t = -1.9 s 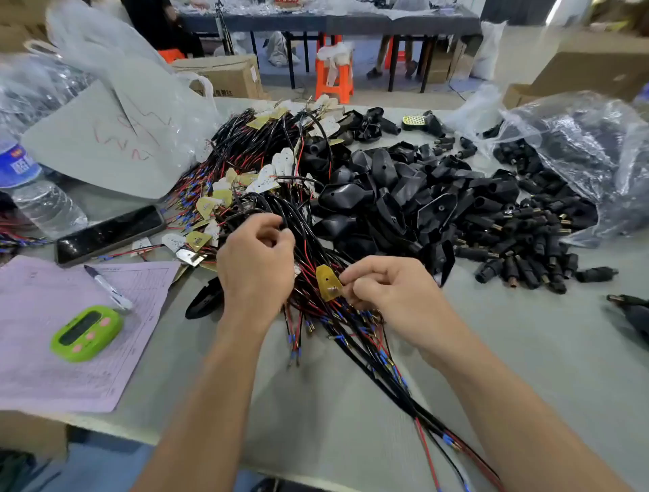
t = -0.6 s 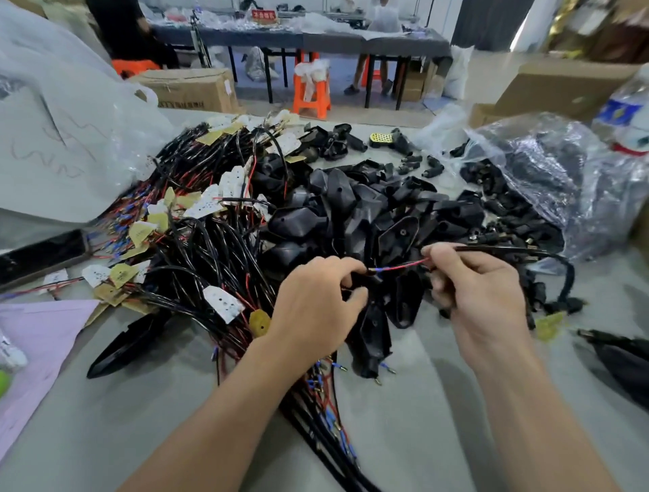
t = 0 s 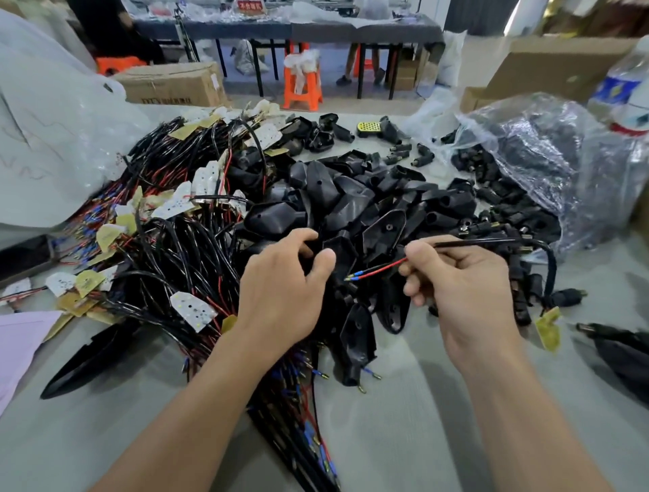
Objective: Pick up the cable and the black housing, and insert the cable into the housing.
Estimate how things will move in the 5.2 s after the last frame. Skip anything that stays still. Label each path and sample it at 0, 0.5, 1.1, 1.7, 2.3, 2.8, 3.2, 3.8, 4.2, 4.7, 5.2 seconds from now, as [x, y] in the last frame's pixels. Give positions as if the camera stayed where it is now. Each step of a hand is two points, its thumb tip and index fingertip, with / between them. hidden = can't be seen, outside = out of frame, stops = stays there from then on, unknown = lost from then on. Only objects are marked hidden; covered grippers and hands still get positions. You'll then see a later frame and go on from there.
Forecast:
black cable with LED board: [482, 241] [464, 265] [434, 286] [458, 274] [452, 272] [445, 259] [443, 260] [451, 254] [448, 255] [446, 256] [447, 260]
left hand: [329, 248]/[320, 232] [314, 242]/[322, 247] [342, 268]/[319, 198] [345, 268]/[333, 263] [349, 298]/[337, 206] [337, 293]/[342, 223] [339, 287]/[334, 219] [338, 294]/[340, 244] [340, 294]/[348, 247] [350, 300]/[347, 240] [349, 292]/[342, 234]
right hand: [409, 248]/[408, 254] [400, 257]/[394, 254] [366, 258]/[349, 249] [387, 258]/[375, 252] [371, 268]/[359, 262] [369, 262]/[372, 264] [365, 270]/[365, 275] [378, 258]/[381, 261] [386, 255]/[393, 274] [366, 262]/[371, 266] [368, 266]/[374, 274]

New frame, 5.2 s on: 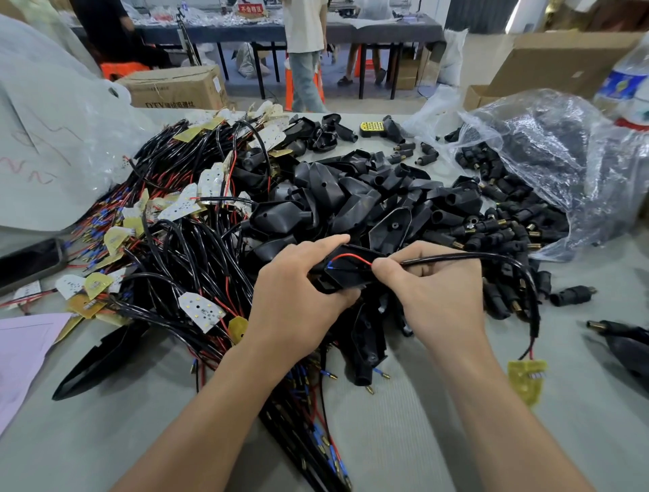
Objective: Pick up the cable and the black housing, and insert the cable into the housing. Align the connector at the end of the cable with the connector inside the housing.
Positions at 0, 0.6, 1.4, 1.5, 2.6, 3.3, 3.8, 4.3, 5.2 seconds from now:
black cable with LED board: [456, 257] [451, 257] [449, 241] [443, 240] [381, 269] [343, 253] [340, 255] [350, 259] [348, 253]
black plastic housing: [345, 269] [344, 277] [360, 261] [364, 264] [427, 259] [400, 243] [396, 243] [415, 243] [446, 252]
left hand: [356, 290]/[349, 232] [359, 302]/[355, 241] [326, 257]/[339, 240] [322, 250]/[337, 247] [401, 279]/[396, 234] [368, 257]/[371, 220] [359, 258]/[367, 226] [372, 256]/[387, 222] [366, 259]/[364, 237]
right hand: [376, 264]/[382, 271] [376, 267]/[369, 277] [369, 269]/[371, 250] [376, 265]/[378, 256] [423, 240]/[429, 243] [445, 228]/[424, 228] [442, 229]/[429, 240] [422, 250]/[428, 233] [460, 243]/[464, 232]

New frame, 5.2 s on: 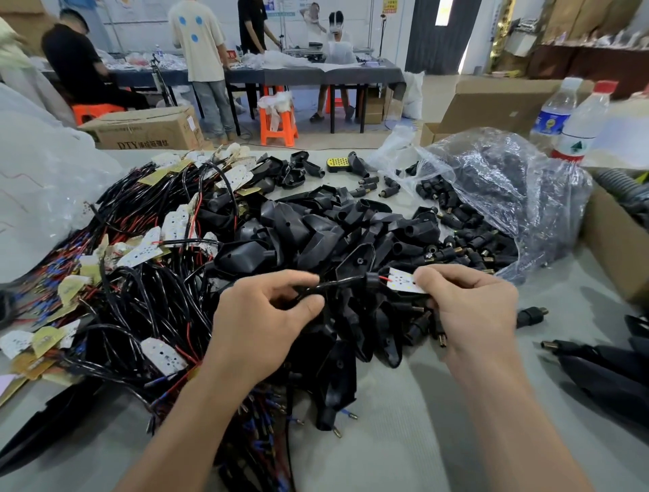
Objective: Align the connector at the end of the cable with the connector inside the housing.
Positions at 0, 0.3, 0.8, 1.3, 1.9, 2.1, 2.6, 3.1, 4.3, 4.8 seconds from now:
black cable with LED board: [309, 291] [297, 296] [291, 325] [378, 290] [299, 344] [312, 378] [298, 393] [271, 419] [283, 441] [280, 441]
black plastic housing: [398, 287] [411, 303] [384, 441] stops
left hand: [327, 296]/[323, 275] [281, 278]/[266, 286] [267, 304]/[290, 253] [246, 258]/[227, 250] [286, 276]/[287, 284] [294, 301]/[293, 304] [284, 301]/[301, 288] [280, 303]/[287, 300] [312, 298]/[315, 287] [316, 301]/[320, 295]
right hand: [416, 275]/[418, 264] [434, 288]/[428, 280] [300, 324]/[292, 306] [386, 281]/[379, 295] [303, 376]/[281, 378] [384, 276]/[370, 265] [407, 284]/[389, 264] [355, 279]/[352, 237] [357, 275]/[362, 277] [351, 286]/[350, 274]

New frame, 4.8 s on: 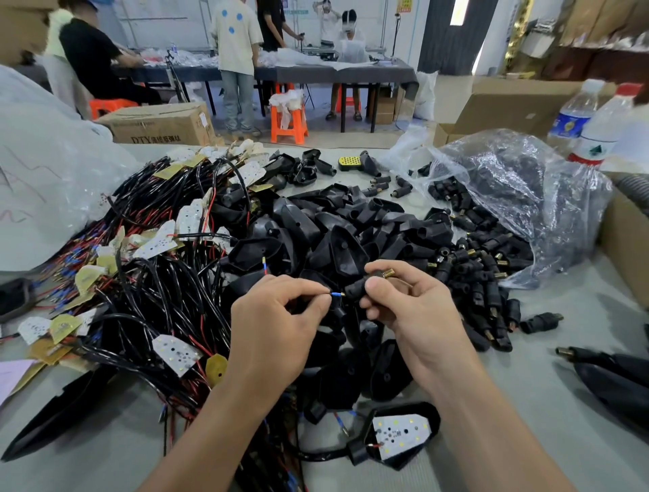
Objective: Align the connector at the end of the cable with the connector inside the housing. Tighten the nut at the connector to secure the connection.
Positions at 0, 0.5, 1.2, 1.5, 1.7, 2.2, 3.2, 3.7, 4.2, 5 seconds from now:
black cable with LED board: [289, 436] [293, 442] [294, 438] [291, 436] [293, 439] [295, 435] [296, 441] [296, 439] [296, 443] [302, 436]
black connector with brass thread: [363, 286] [356, 287] [368, 278] [361, 288] [367, 287] [357, 294] [375, 296] [375, 293] [364, 299] [356, 303]
left hand: [327, 298]/[333, 292] [338, 302]/[329, 267] [329, 296]/[332, 292] [325, 292]/[329, 294] [328, 298]/[334, 299] [337, 305]/[333, 262] [333, 309]/[338, 312] [326, 304]/[329, 305] [344, 311]/[342, 312] [369, 319]/[349, 267]
right hand: [363, 284]/[363, 272] [358, 284]/[353, 273] [370, 274]/[368, 266] [365, 293]/[360, 277] [365, 293]/[360, 279] [342, 301]/[347, 291] [359, 296]/[389, 291] [365, 303]/[373, 287] [350, 307]/[357, 295] [357, 268]/[349, 299]

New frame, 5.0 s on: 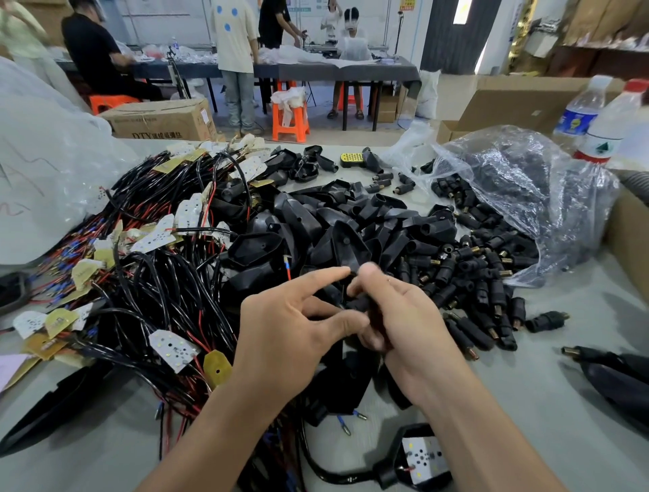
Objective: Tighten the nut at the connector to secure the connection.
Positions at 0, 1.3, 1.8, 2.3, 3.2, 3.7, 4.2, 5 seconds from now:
black cable with LED board: [302, 436] [310, 410] [307, 414] [314, 406] [312, 407] [325, 384] stops
black connector with brass thread: [359, 300] [360, 295] [357, 289] [383, 282] [355, 307] [366, 290] stops
left hand: [372, 317]/[352, 263] [344, 309]/[353, 284] [343, 303]/[349, 277] [348, 311]/[343, 301] [307, 275]/[322, 268] [322, 289]/[326, 294] [320, 281]/[326, 288] [319, 293]/[323, 287]
right hand: [360, 264]/[352, 296] [402, 261]/[372, 277] [372, 269]/[348, 280] [406, 260]/[375, 268] [368, 282]/[347, 296] [387, 268]/[362, 278] [389, 269]/[362, 276] [381, 274]/[356, 278]

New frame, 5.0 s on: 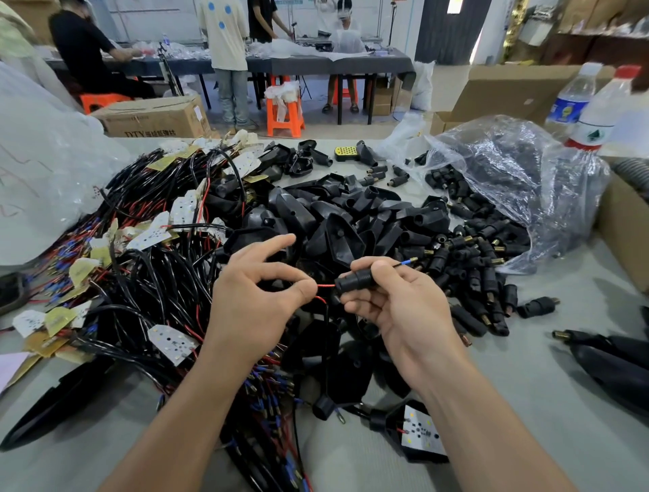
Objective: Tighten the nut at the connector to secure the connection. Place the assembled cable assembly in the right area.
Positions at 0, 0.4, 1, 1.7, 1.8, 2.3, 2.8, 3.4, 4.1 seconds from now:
black cable with LED board: [326, 375] [327, 376] [315, 378] [316, 384] [322, 384] [312, 365] [322, 310] [344, 284] [429, 242]
black plastic housing: [416, 430] [416, 430] [416, 430] [416, 430] [416, 430] [415, 450] [396, 437] [347, 411] [330, 288]
black connector with brass thread: [357, 280] [356, 279] [346, 283] [355, 279] [357, 279] [359, 280] [342, 277] [348, 266] [407, 244]
left hand: [314, 285]/[317, 278] [317, 284]/[316, 280] [330, 300]/[327, 296] [350, 289]/[341, 300] [357, 295]/[352, 291] [348, 281]/[349, 299] [353, 288]/[339, 302] [338, 270]/[362, 293] [334, 302]/[344, 268]
right hand: [374, 264]/[350, 268] [376, 259]/[353, 265] [361, 259]/[343, 271] [368, 261]/[348, 257] [375, 257]/[353, 253] [385, 235]/[366, 239] [370, 195]/[353, 218] [395, 199]/[374, 218] [421, 231]/[416, 232]

